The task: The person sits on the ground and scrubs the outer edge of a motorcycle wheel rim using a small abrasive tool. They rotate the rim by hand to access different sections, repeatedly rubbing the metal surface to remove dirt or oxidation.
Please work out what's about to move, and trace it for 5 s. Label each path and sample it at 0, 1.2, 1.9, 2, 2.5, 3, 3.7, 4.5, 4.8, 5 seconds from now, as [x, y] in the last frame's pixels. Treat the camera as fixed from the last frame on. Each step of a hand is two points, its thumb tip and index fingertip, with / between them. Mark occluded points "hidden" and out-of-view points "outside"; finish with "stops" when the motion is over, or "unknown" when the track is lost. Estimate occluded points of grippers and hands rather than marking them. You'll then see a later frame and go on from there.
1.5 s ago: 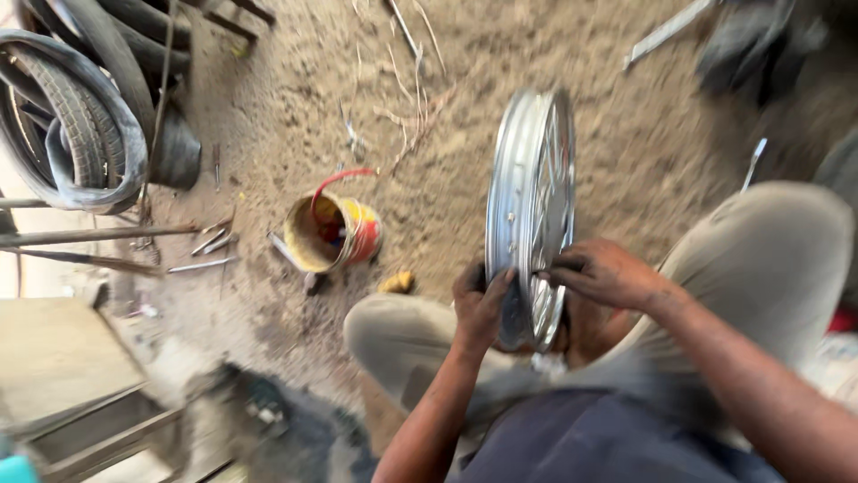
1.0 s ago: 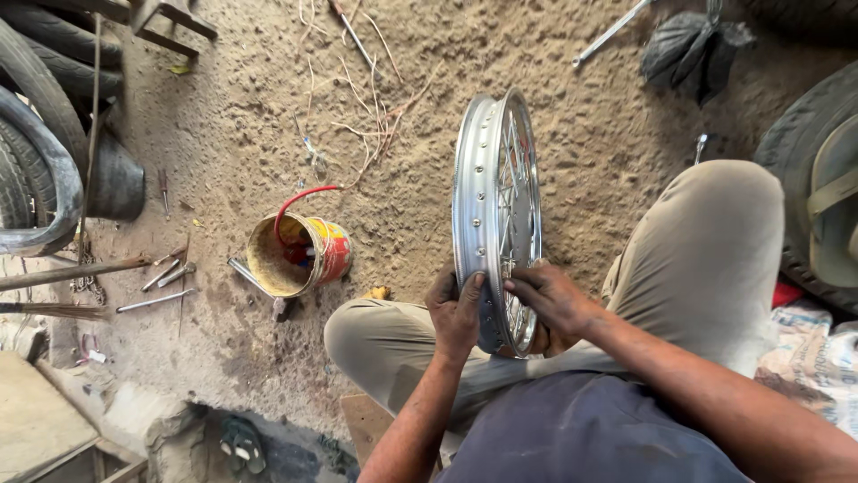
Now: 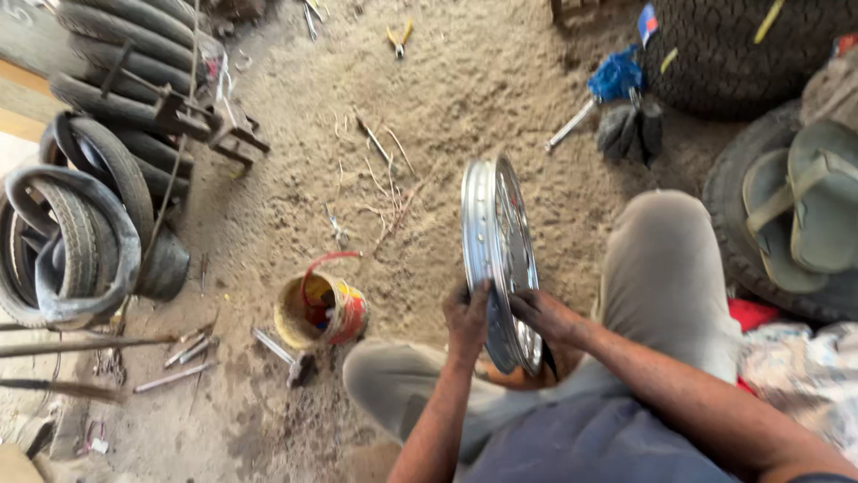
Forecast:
small dark metal hand tool: hidden [513, 276] [533, 271] [529, 268] [536, 280] [530, 286] [534, 308] [544, 294] [546, 279] [552, 276]
left hand: [486, 281]/[489, 286] [488, 295]/[488, 289] [507, 313]/[505, 303] [505, 319]/[506, 310] [508, 319]/[503, 301] [503, 316]/[502, 304] [508, 325]/[506, 312] [501, 286]/[504, 286] [509, 289]/[509, 287] [510, 290]/[515, 286]
right hand: [509, 299]/[512, 312] [508, 287]/[515, 275] [531, 275]/[530, 264] [530, 275]/[532, 265] [539, 285]/[537, 277] [529, 294]/[526, 280] [540, 326]/[548, 314] [541, 293]/[547, 295] [537, 277]/[545, 278] [537, 284]/[543, 285]

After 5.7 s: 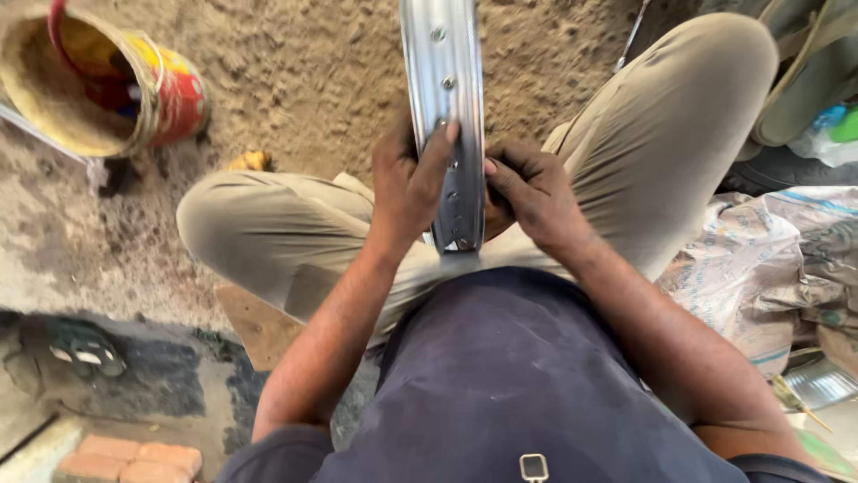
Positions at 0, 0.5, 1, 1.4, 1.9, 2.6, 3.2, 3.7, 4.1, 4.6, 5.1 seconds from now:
silver spoked motorcycle wheel rim: [445, 94] [457, 91] [462, 79] [446, 94] [447, 86] [457, 96] [450, 94] [439, 94] [441, 94] [443, 92] [454, 83]
small dark metal hand tool: [513, 134] [505, 147] [513, 149] [500, 140] [495, 103] [504, 112] [511, 119] [489, 64] [495, 88] [495, 122] [495, 154]
left hand: [447, 129]/[452, 122] [464, 159]/[454, 138] [462, 174]/[450, 145] [455, 163]/[458, 143] [461, 154]/[454, 134] [465, 96]/[457, 87] [457, 129]/[444, 121] [451, 132]/[444, 136] [454, 133]/[444, 136] [457, 139]/[438, 130] [470, 175]/[448, 139]
right hand: [489, 167]/[493, 172] [516, 144]/[518, 154] [512, 167]/[509, 155] [507, 143]/[522, 150] [481, 75]/[496, 82] [487, 169]/[496, 176] [525, 118]/[515, 113] [498, 87]/[494, 33] [486, 107]/[490, 87] [495, 135]/[498, 140] [479, 161]/[474, 146]

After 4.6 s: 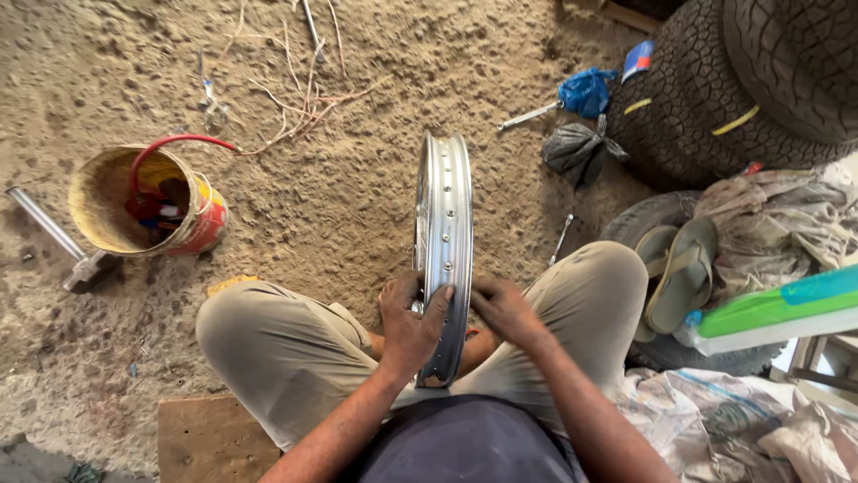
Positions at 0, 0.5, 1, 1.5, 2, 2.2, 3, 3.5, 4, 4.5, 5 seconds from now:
small dark metal hand tool: [475, 283] [474, 305] [483, 283] [483, 308] [487, 292] [488, 286] [481, 282] [503, 273] [484, 266] [488, 272] [491, 277]
left hand: [450, 290]/[436, 282] [450, 320]/[434, 291] [451, 320]/[441, 299] [450, 321]/[448, 311] [449, 320]/[436, 304] [453, 306]/[449, 306] [457, 273]/[457, 273] [441, 283]/[446, 269] [443, 284]/[449, 266] [447, 282]/[457, 274] [452, 270]/[449, 263]
right hand: [468, 293]/[468, 297] [462, 309]/[458, 297] [475, 295]/[475, 288] [489, 311]/[492, 302] [465, 327]/[462, 317] [489, 305]/[493, 300] [473, 282]/[470, 286] [509, 267]/[506, 270] [499, 264]/[495, 267] [496, 266]/[495, 268] [498, 272]/[490, 276]

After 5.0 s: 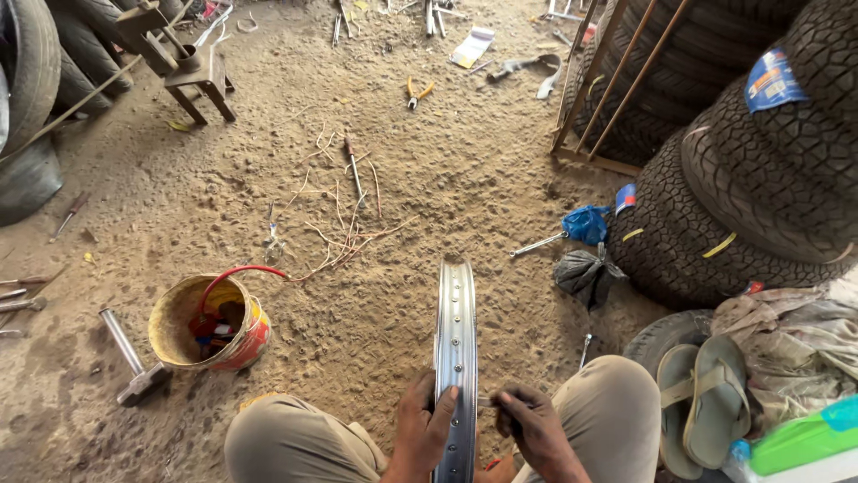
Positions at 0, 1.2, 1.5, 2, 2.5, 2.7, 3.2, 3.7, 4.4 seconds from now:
small dark metal hand tool: [496, 401] hidden hidden hidden hidden hidden hidden hidden [496, 424]
left hand: [454, 391]/[453, 385] [462, 397]/[456, 391] [459, 393]/[457, 388] [466, 396]/[461, 392] [465, 391]/[462, 389] [464, 392]/[463, 384] [466, 391]/[465, 387] [464, 399]/[457, 401] [466, 433]/[461, 407]
right hand: [502, 397]/[495, 401] [493, 380]/[497, 381] [490, 370]/[498, 378] [483, 359]/[479, 353] [495, 367]/[492, 363] [489, 357]/[490, 353] [487, 353]/[482, 347] [491, 444]/[486, 451] [496, 411]/[503, 421]

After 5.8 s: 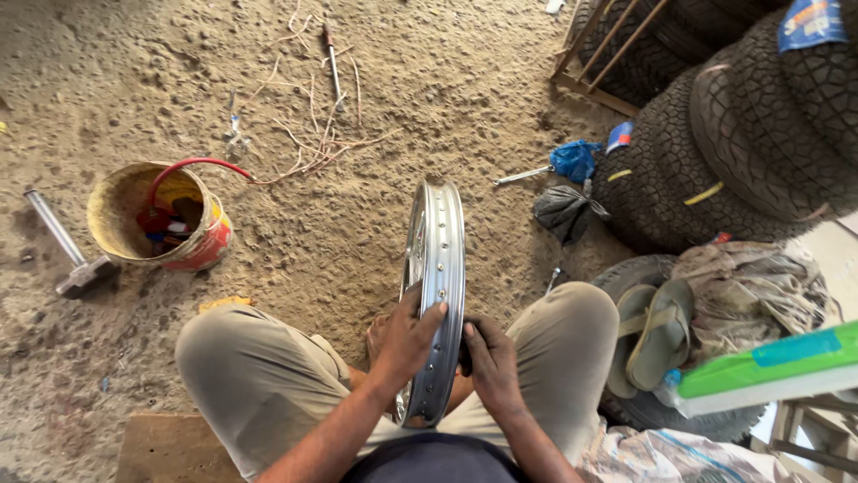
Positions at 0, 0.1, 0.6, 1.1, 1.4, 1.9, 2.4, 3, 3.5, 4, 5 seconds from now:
small dark metal hand tool: hidden hidden hidden [472, 308] [478, 285] [476, 318] [472, 314] [472, 334] [469, 328] [471, 323] hidden
left hand: [445, 306]/[436, 287] [445, 318]/[428, 294] [443, 325]/[428, 311] [442, 321]/[430, 311] [446, 323]/[434, 319] [441, 324]/[428, 316] [443, 342]/[424, 311] [443, 346]/[432, 325] [435, 339]/[440, 335] [444, 304]/[436, 310] [441, 306]/[439, 308]
right hand: [470, 327]/[457, 331] [471, 327]/[462, 334] [450, 327]/[449, 320] [464, 310]/[470, 302] [476, 294]/[479, 269] [470, 324]/[478, 321] [465, 318]/[466, 301] [474, 343]/[473, 337] [471, 339]/[479, 341] [459, 324]/[458, 323] [452, 286]/[450, 290]

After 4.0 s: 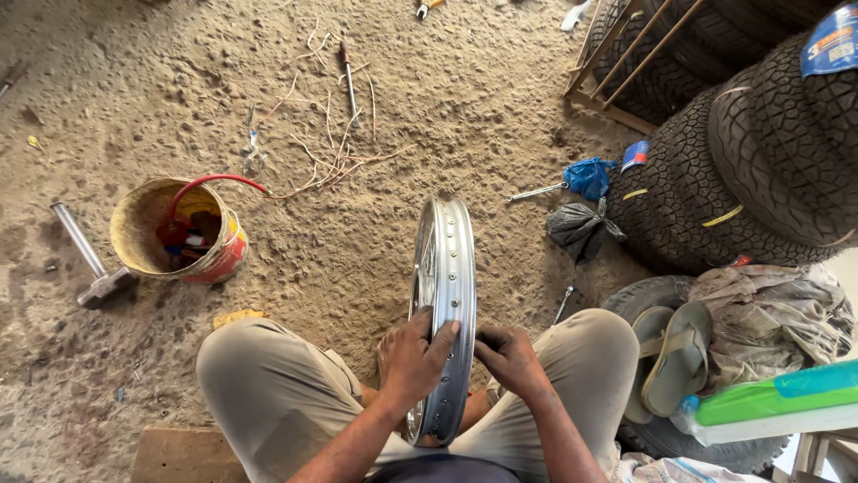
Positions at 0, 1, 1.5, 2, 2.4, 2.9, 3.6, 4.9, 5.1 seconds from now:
left hand: [455, 322]/[447, 328] [452, 324]/[450, 325] [456, 329]/[451, 324] [454, 326]/[445, 326] [453, 350]/[438, 333] [451, 351]/[450, 335] [461, 362]/[448, 328] [463, 348]/[457, 327] [456, 352]/[447, 325]
right hand: [468, 342]/[468, 341] [462, 303]/[460, 307] [467, 283]/[463, 295] [478, 362]/[465, 382] [482, 353]/[492, 367] [483, 341]/[494, 351] [468, 283]/[457, 278] [480, 355]/[476, 360] [490, 284]/[484, 308]

